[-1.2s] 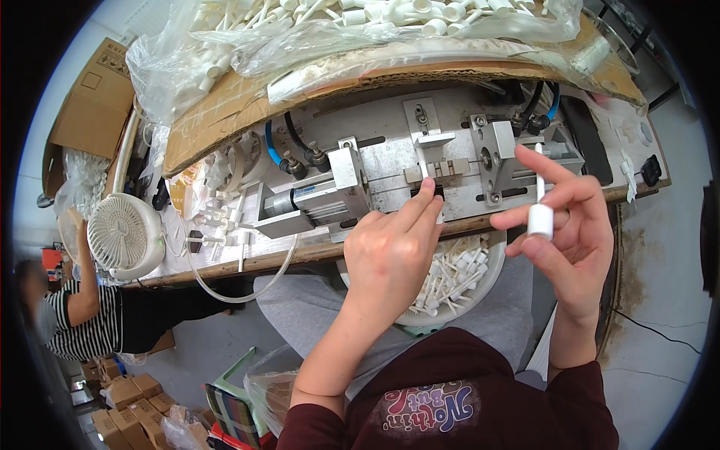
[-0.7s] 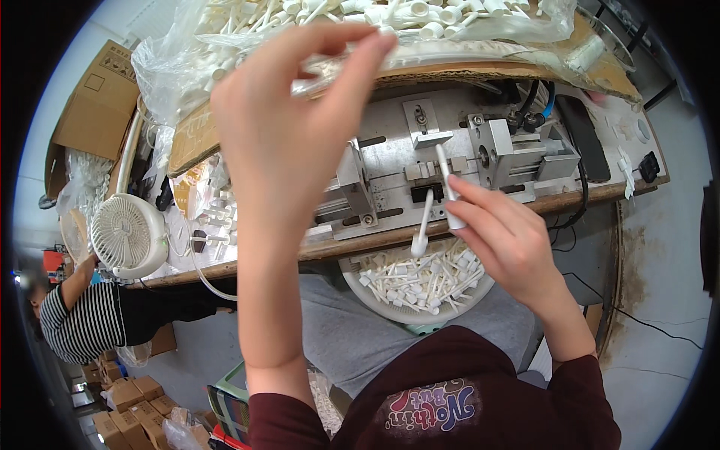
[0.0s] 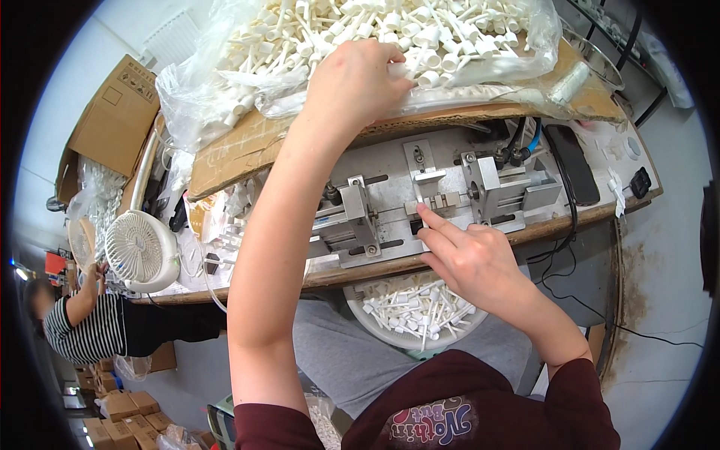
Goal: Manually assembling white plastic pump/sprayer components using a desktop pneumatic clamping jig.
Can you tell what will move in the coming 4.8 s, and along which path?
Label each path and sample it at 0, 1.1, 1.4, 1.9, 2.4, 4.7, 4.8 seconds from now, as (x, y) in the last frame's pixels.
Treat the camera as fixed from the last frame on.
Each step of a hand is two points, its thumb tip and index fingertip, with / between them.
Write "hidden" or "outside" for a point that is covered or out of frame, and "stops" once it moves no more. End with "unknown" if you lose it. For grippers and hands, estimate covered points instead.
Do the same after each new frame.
white plastic pump part with long stem: hidden (460, 176) (478, 174) (467, 243) (422, 202) hidden hidden
left hand: (410, 82)/(397, 59) (428, 261)/(432, 238) (430, 250)/(433, 229) (453, 287)/(457, 252) (432, 254)/(434, 232) (441, 270)/(431, 243) (438, 262)/(432, 242)
right hand: (436, 256)/(436, 240) (485, 207)/(482, 193) (505, 181)/(510, 172) (483, 191)/(475, 187) (459, 60)/(419, 47) (473, 262)/(474, 227) (478, 260)/(480, 226)

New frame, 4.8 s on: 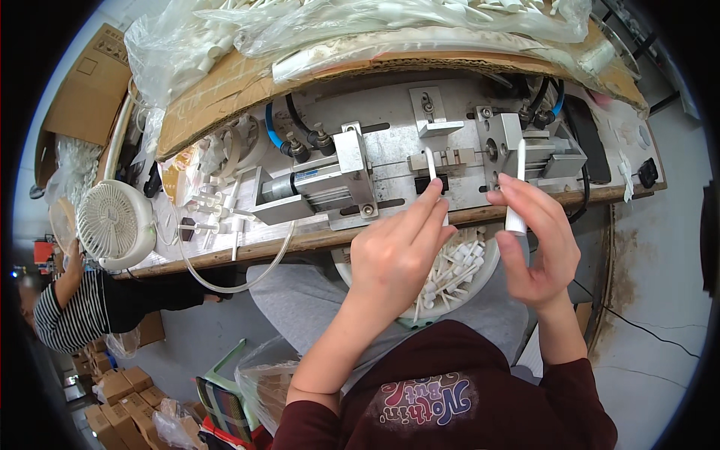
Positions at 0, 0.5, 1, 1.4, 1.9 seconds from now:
white plastic pump part with long stem: (433, 175) (432, 163) (433, 269) hidden hidden
white plastic pump part with long stem: (519, 189) (484, 186) (432, 169) (434, 181) hidden
left hand: (445, 227)/(440, 204) (439, 216)/(440, 192) (430, 302)/(433, 276) (441, 314)/(438, 288) (442, 322)/(441, 300)
right hand: (494, 230)/(504, 192) (481, 230)/(488, 202) (449, 221)/(446, 201) (447, 169)/(444, 148) (419, 19)/outside

